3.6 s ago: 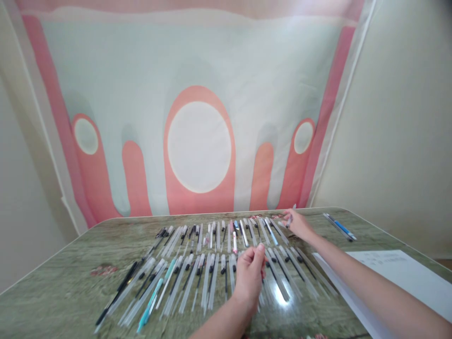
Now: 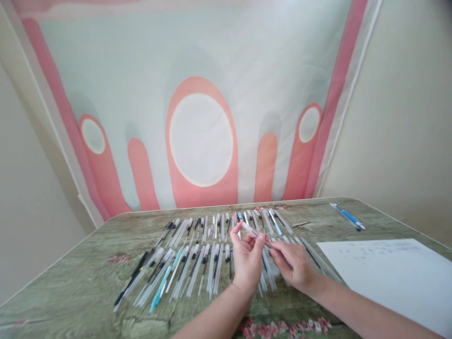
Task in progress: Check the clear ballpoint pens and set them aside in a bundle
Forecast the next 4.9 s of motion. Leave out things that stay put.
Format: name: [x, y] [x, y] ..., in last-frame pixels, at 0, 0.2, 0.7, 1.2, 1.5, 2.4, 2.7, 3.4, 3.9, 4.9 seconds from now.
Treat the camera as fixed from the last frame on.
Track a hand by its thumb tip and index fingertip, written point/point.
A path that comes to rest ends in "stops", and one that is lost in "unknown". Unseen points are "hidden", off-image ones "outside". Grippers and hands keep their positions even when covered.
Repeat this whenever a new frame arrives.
clear ballpoint pen: [267, 243] [269, 242] [272, 243] [267, 235] [287, 208] [339, 211] [341, 210] [344, 209] [341, 209] [341, 215]
clear pen cap: [249, 230] [250, 229] [251, 230] [239, 224] [264, 197] [328, 205] [329, 204] [332, 203] [331, 204] hidden
left hand: [262, 236]/[245, 224] [263, 237]/[246, 225] [262, 236]/[246, 224] [250, 228]/[234, 220] [263, 236]/[252, 226] [282, 253]/[280, 259] [285, 256]/[283, 261] [290, 259]/[287, 265] [282, 253]/[282, 263] [275, 250]/[280, 269]
right hand: [274, 255]/[267, 247] [275, 257]/[268, 248] [275, 256]/[268, 247] [269, 246]/[268, 250] [289, 219]/[289, 224] [347, 221]/[344, 225] [346, 220]/[347, 223] [349, 219]/[356, 217] [346, 216]/[351, 215] [287, 220]/[287, 217]

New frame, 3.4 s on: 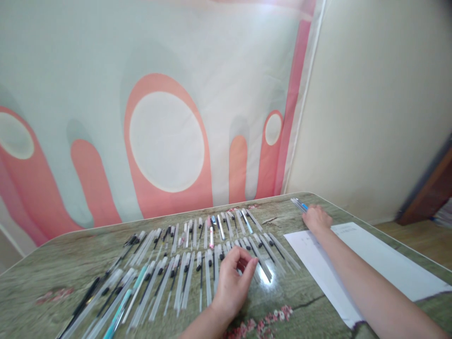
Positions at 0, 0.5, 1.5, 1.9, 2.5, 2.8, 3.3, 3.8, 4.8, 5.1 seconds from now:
clear ballpoint pen with black end: [254, 220] [254, 220] [256, 218] [263, 214] [251, 220] [234, 244] [184, 221] [195, 228] [225, 238] [219, 235]
thin black pen refill: hidden hidden hidden hidden hidden hidden [230, 250] [239, 236] [248, 229] hidden
left hand: [255, 261]/[253, 267] [248, 256]/[249, 266] [241, 255]/[247, 272] [241, 256]/[247, 273] [238, 246]/[238, 243] [240, 246]/[243, 241] [184, 218]/[185, 220] [195, 223]/[197, 229] [223, 239]/[222, 239] [219, 238]/[218, 236]
right hand: [306, 213]/[312, 211] [304, 211]/[308, 209] [257, 220]/[258, 218] [263, 219]/[265, 216] [251, 223]/[252, 231] [237, 251]/[230, 252] [238, 252]/[236, 256] [244, 236]/[242, 240] [255, 221]/[248, 223] [247, 237]/[241, 225]

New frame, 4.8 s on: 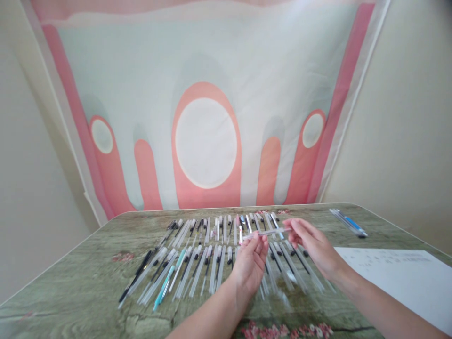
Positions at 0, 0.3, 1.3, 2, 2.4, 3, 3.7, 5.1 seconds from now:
right hand: [295, 224]/[284, 224] [285, 238]/[277, 225] [295, 236]/[292, 234] [280, 219]/[282, 222] [287, 226]/[286, 229] [288, 240]/[282, 237] [287, 241]/[281, 238] [286, 237]/[289, 252]

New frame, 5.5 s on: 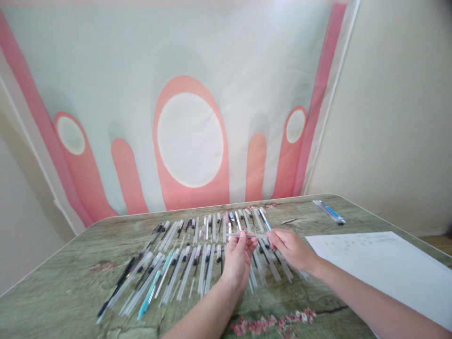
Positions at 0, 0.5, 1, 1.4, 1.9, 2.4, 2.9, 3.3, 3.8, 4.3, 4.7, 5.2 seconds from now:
clear ballpoint pen with black end: [249, 235] [249, 236] [249, 235] [249, 235] [247, 234] [249, 232] [250, 231] [250, 232] [251, 230] [278, 245] [332, 197] [378, 230]
left hand: [245, 233]/[246, 234] [245, 234]/[246, 234] [244, 233]/[246, 233] [244, 233]/[245, 234] [244, 233]/[245, 234] [247, 232]/[247, 231] [247, 231]/[247, 231] [247, 231]/[247, 232] [246, 231]/[247, 230] [267, 243]/[273, 247] [297, 283]/[301, 285] [296, 283]/[301, 285]
right hand: [270, 234]/[274, 249] [273, 232]/[274, 241] [272, 232]/[273, 246] [272, 233]/[274, 245] [271, 232]/[272, 244] [271, 232]/[272, 242] [271, 228]/[275, 248] [271, 230]/[275, 244] [271, 227]/[275, 244] [273, 240]/[259, 237] [318, 199]/[315, 203] [359, 229]/[358, 230]

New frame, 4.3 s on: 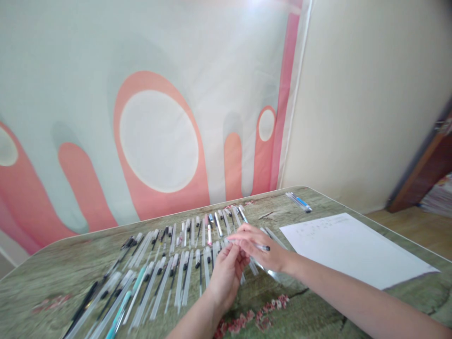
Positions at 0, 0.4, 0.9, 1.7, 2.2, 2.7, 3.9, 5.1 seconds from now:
clear ballpoint pen with black end: [251, 244] [297, 191] [335, 215] [330, 215] [330, 216] [331, 215] [243, 204] [262, 211]
left hand: [240, 244]/[246, 246] [268, 278]/[273, 279] [268, 278]/[273, 279] [270, 279]/[275, 279] [270, 278]/[275, 279] [270, 279]/[276, 280] [264, 280]/[267, 279] [260, 276]/[265, 278]
right hand: [244, 241]/[233, 239] [286, 195]/[284, 198] [321, 217]/[321, 217] [315, 219]/[318, 223] [316, 219]/[318, 223] [317, 219]/[319, 222] [238, 203]/[240, 200] [259, 211]/[259, 209]

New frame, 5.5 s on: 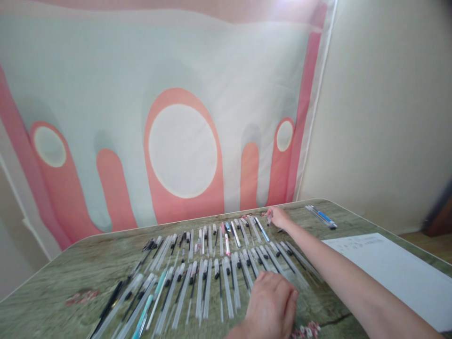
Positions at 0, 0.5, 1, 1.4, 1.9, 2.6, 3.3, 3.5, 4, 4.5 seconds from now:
clear ballpoint pen with black end: [270, 218] [276, 216] [286, 253] [286, 258] [291, 266] [288, 267] [289, 266] [289, 266] [288, 267] [306, 271]
clear pen cap: hidden [268, 215] [266, 258] [265, 258] [265, 257] [265, 257] [265, 255] [265, 253] [265, 255] [258, 254]
left hand: [294, 298]/[297, 300] [278, 278]/[283, 273] [268, 263]/[265, 256] [268, 263]/[267, 259] [266, 263]/[267, 260] [264, 262]/[265, 264] [265, 258]/[267, 260] [265, 259]/[268, 260] [264, 258]/[266, 261] [255, 249]/[259, 257]
right hand: [266, 213]/[267, 212] [267, 217]/[268, 214] [271, 254]/[271, 246] [273, 257]/[273, 249] [272, 257]/[275, 253] [271, 259]/[275, 254] [273, 257]/[278, 251] [273, 256]/[278, 250] [272, 257]/[276, 251] [284, 258]/[276, 259]

